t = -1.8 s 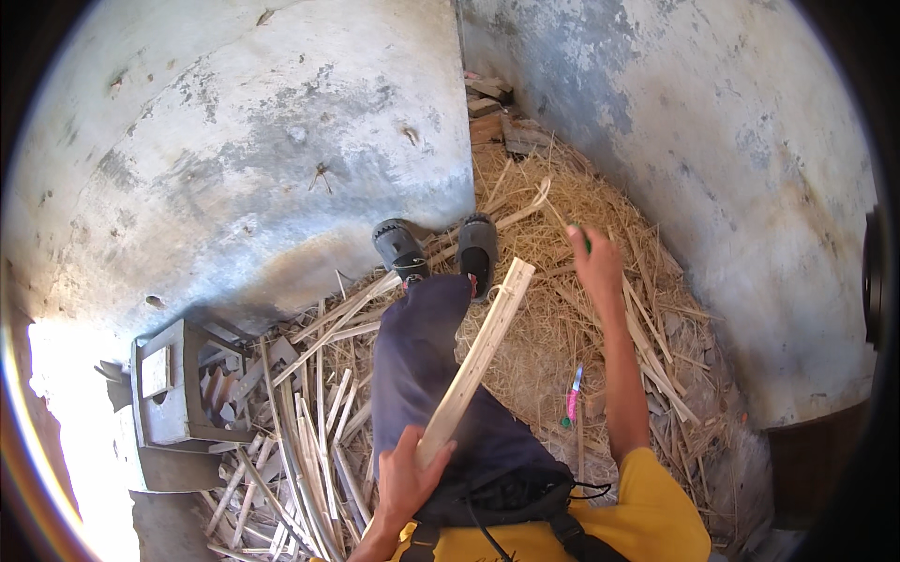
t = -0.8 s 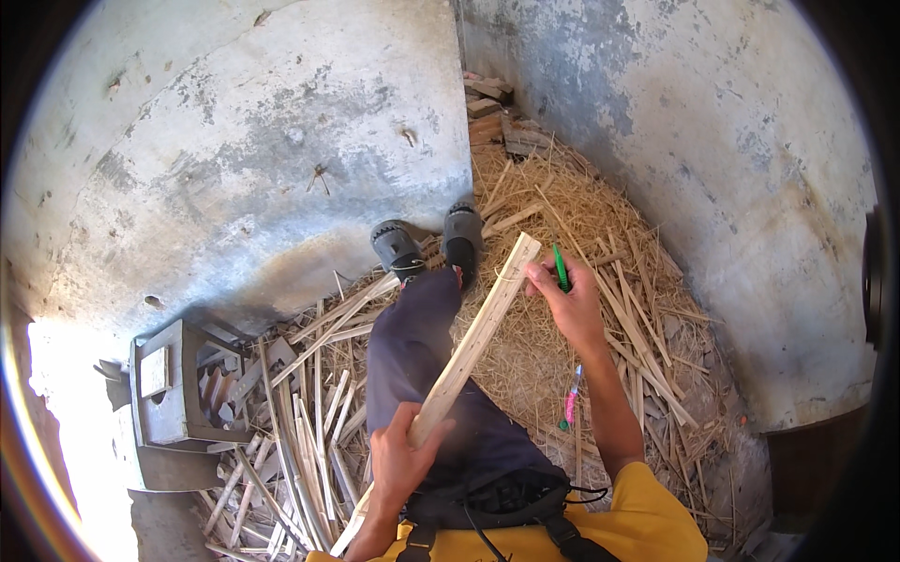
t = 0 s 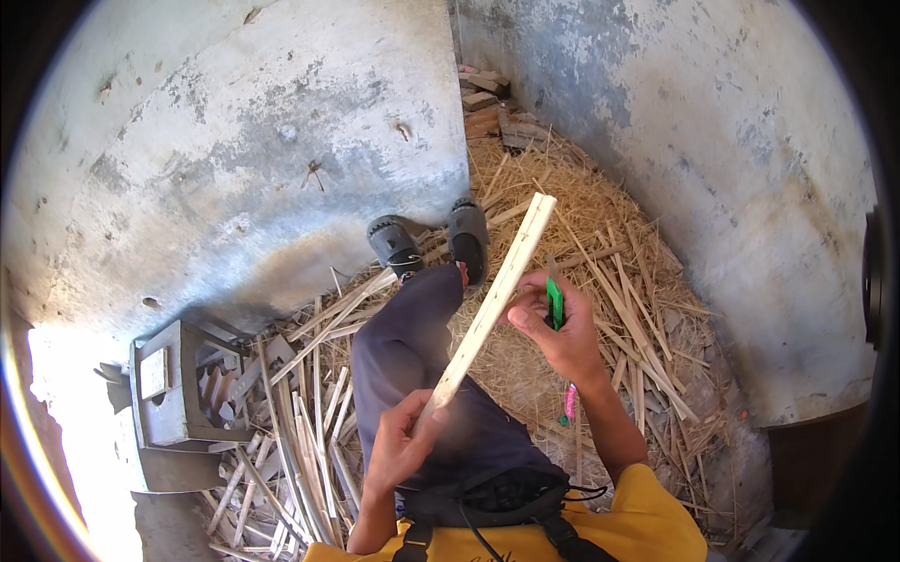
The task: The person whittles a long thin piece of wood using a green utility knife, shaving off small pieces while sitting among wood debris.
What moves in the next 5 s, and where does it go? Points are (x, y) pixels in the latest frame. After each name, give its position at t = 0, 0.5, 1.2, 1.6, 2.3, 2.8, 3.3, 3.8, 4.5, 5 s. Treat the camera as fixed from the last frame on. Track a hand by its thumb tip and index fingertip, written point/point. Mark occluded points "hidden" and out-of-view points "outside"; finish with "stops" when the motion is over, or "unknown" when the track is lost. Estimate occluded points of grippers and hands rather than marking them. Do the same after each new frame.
long flat bamboo strip: (481, 326) (479, 304) (477, 298) (468, 326) (457, 359) (470, 319) (469, 331) (454, 359) (466, 326) (456, 362)
green utility knife: (554, 301) (508, 360) (480, 378) (520, 317) (604, 243) (485, 373) (510, 330) (577, 255) (483, 372) (549, 262)
left hand: (443, 408)/(446, 402) (451, 400)/(437, 381) (452, 397)/(442, 380) (448, 411)/(434, 399) (440, 430)/(423, 418) (452, 400)/(430, 387) (449, 411)/(431, 399) (442, 429)/(420, 419) (458, 404)/(430, 391) (444, 422)/(421, 410)
right hand: (510, 309)/(508, 284) (493, 371)/(500, 343) (476, 389)/(474, 362) (522, 317)/(528, 293) (595, 246)/(593, 247) (474, 388)/(486, 365) (498, 343)/(508, 324) (578, 259)/(572, 264) (473, 384)/(484, 363) (541, 276)/(550, 274)

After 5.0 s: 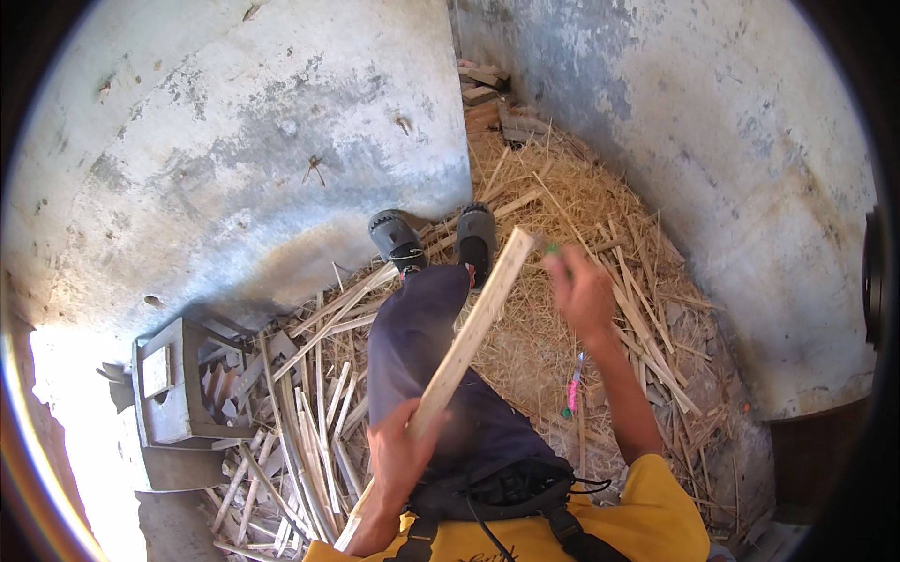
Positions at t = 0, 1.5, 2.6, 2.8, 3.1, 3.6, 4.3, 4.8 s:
long flat bamboo strip: (460, 354) (455, 336) (448, 337) (455, 325) (468, 326) (462, 349) (464, 324) (471, 323)
green utility knife: (553, 253) (573, 274) (581, 258) (509, 334) (490, 359) (569, 245) (545, 296) (538, 295)
left hand: (448, 414)/(425, 402) (444, 420)/(423, 411) (433, 423)/(411, 412) (438, 415)/(416, 404) (447, 416)/(425, 404) (439, 433)/(419, 421) (443, 415)/(425, 407) (447, 416)/(427, 407)
right hand: (545, 267)/(553, 266) (563, 272)/(564, 274) (572, 255)/(570, 263) (501, 344)/(513, 330) (484, 373)/(497, 358) (557, 261)/(563, 260) (509, 307)/(505, 286) (502, 314)/(494, 297)

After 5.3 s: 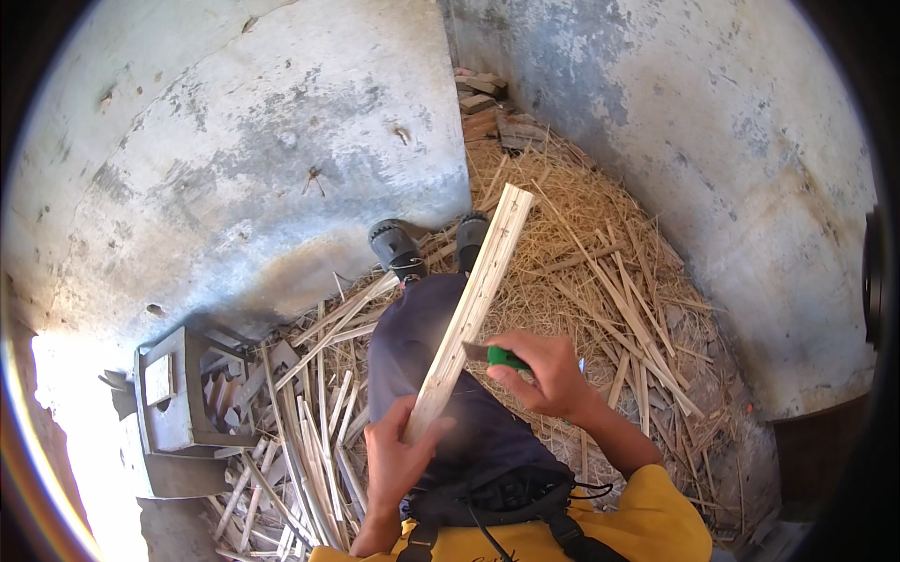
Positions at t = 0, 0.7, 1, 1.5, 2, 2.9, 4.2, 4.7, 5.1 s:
long flat bamboo strip: (468, 315) (478, 295) (473, 296) (457, 304) (448, 314) (482, 340) (491, 330) (475, 328) (487, 297)
green utility knife: (501, 357) (481, 387) (476, 386) (470, 377) (480, 338) (583, 249) (565, 262) (560, 282) (487, 361)
left hand: (447, 418)/(431, 409) (447, 409)/(452, 403) (442, 413)/(447, 404) (436, 423)/(431, 405) (432, 426)/(431, 416) (459, 420)/(439, 417) (435, 392)/(463, 439) (431, 385)/(464, 418) (438, 383)/(462, 408)
right hand: (489, 369)/(489, 343) (473, 402)/(476, 375) (468, 402)/(473, 375) (466, 391)/(469, 366) (480, 341)/(484, 318) (560, 237)/(551, 243) (526, 270)/(526, 256) (551, 303)/(555, 269) (483, 374)/(490, 349)

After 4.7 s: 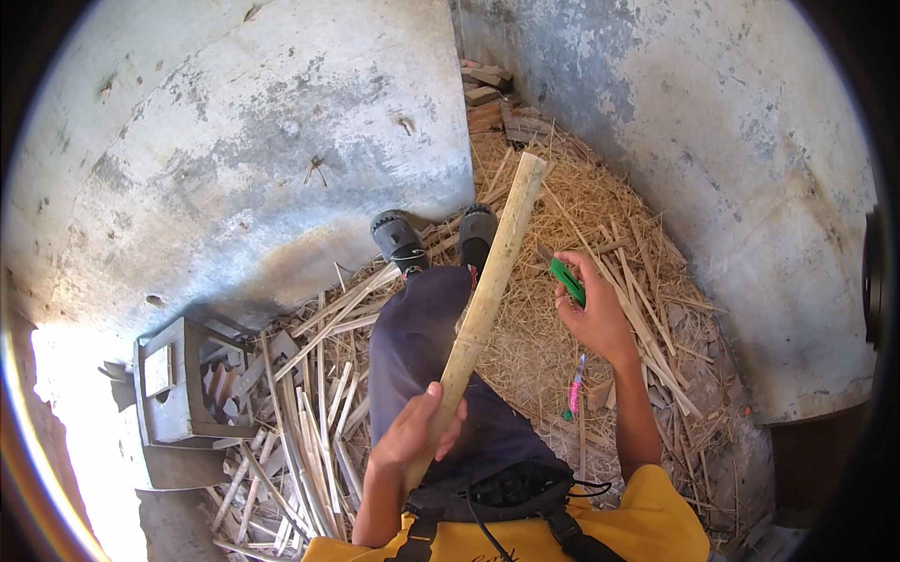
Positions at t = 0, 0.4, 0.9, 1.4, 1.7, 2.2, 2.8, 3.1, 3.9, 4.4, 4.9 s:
long flat bamboo strip: (478, 323) (492, 291) (485, 282) (477, 330) (440, 281) (482, 275) (511, 324) (482, 308) (489, 323) (471, 301) (482, 309)
green utility knife: (565, 278) (490, 357) (486, 351) (620, 225) (538, 311) (483, 357) (616, 236) (547, 317) (576, 263) (516, 340) (527, 308)
left hand: (433, 380)/(465, 414) (440, 378)/(463, 404) (443, 383)/(448, 400) (433, 415)/(432, 419) (419, 385)/(415, 387) (454, 392)/(445, 386) (461, 434)/(446, 419) (455, 405)/(433, 399) (454, 421)/(434, 415) (451, 404)/(425, 399) (456, 410)/(431, 405)
right hand: (556, 299)/(560, 265) (486, 370)/(493, 344) (483, 364)/(492, 340) (588, 235)/(591, 231) (523, 315)/(526, 303) (474, 372)/(486, 350) (608, 231)/(604, 233) (534, 317)/(537, 309) (555, 270)/(563, 266) (499, 353)/(509, 335) (520, 313)/(531, 304)

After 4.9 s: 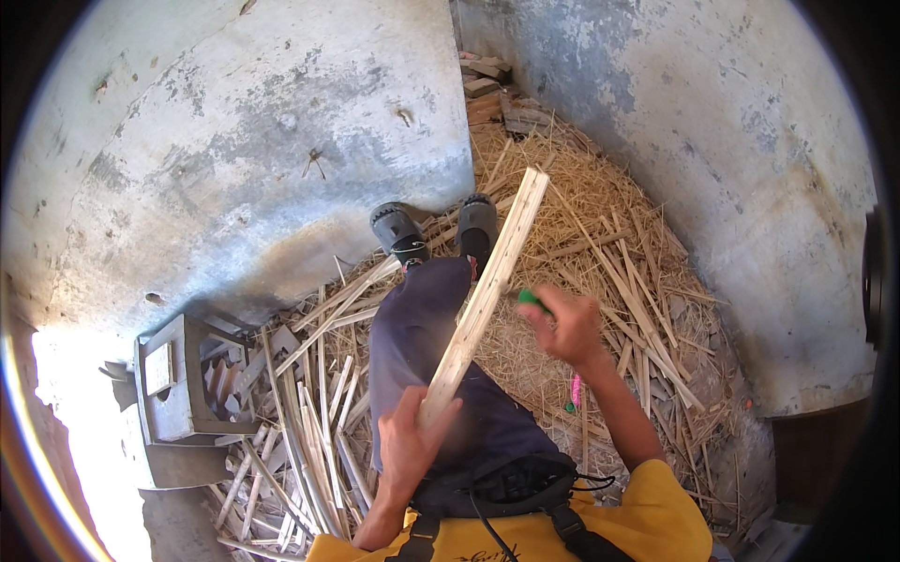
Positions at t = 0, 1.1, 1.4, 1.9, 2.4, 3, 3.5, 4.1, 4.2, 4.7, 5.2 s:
long flat bamboo strip: (484, 301) (483, 294) (481, 340) (481, 293) (486, 286) (468, 297) (477, 283) (473, 330) (444, 305) (492, 279) (476, 286)
green utility knife: (530, 299) (490, 349) (611, 226) (479, 362) (478, 360) (555, 289) (474, 365) (614, 212) (598, 233) (488, 356) (486, 340)
left hand: (458, 403)/(433, 398) (455, 400)/(440, 395) (450, 431)/(432, 425) (443, 397)/(439, 405) (449, 398)/(440, 402) (434, 404)/(435, 420) (442, 394)/(442, 403) (433, 429)/(430, 433) (421, 411)/(418, 418) (451, 393)/(440, 398) (445, 395)/(432, 398)
right hand: (523, 305)/(533, 296) (484, 354)/(499, 343) (598, 219)/(594, 225) (468, 375)/(483, 355) (468, 373)/(487, 356) (541, 292)/(543, 286) (465, 378)/(481, 362) (598, 207)/(599, 219) (585, 229)/(583, 237) (475, 372)/(491, 353) (475, 353)/(493, 339)

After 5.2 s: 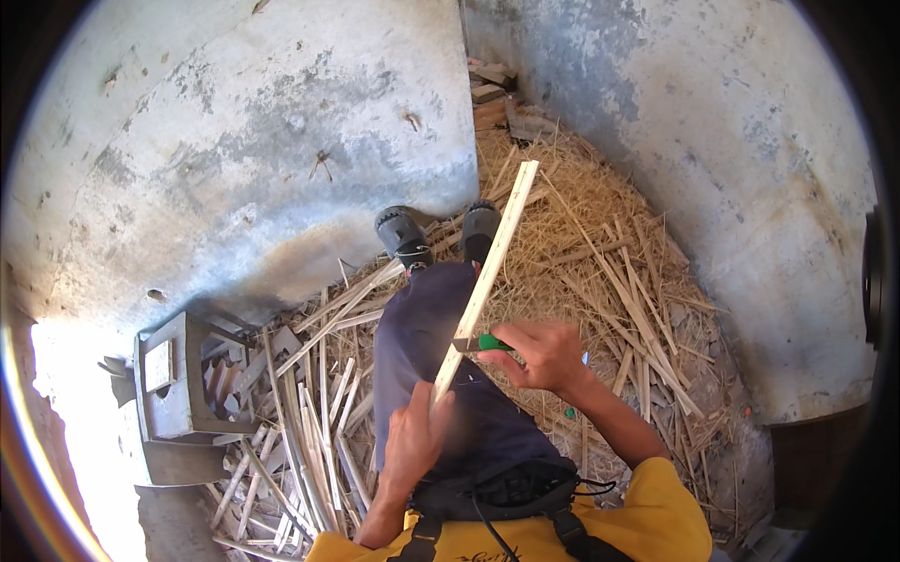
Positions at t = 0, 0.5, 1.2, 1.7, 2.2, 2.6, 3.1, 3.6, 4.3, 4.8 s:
long flat bamboo strip: (481, 289) (446, 331) (487, 282) (489, 346) (472, 304) (479, 314) (438, 322) (484, 307) (526, 333) (510, 280)
green utility knife: (491, 343) (618, 235) (497, 334) (616, 219) (520, 321) (524, 291) (594, 257) (569, 268) (598, 257) (608, 262)
left hand: (449, 397)/(436, 400) (425, 423)/(410, 420) (456, 388)/(435, 393) (455, 428)/(433, 425) (445, 400)/(430, 407) (451, 412)/(435, 415) (426, 419)/(404, 423) (457, 405)/(433, 397) (461, 452)/(462, 415) (450, 411)/(434, 404)
right hand: (480, 356)/(498, 342) (610, 232)/(612, 237) (482, 353)/(493, 333) (599, 214)/(602, 216) (512, 328)/(518, 309) (511, 301)/(518, 285) (582, 254)/(588, 247) (545, 259)/(545, 243) (594, 235)/(583, 226) (610, 241)/(592, 229)

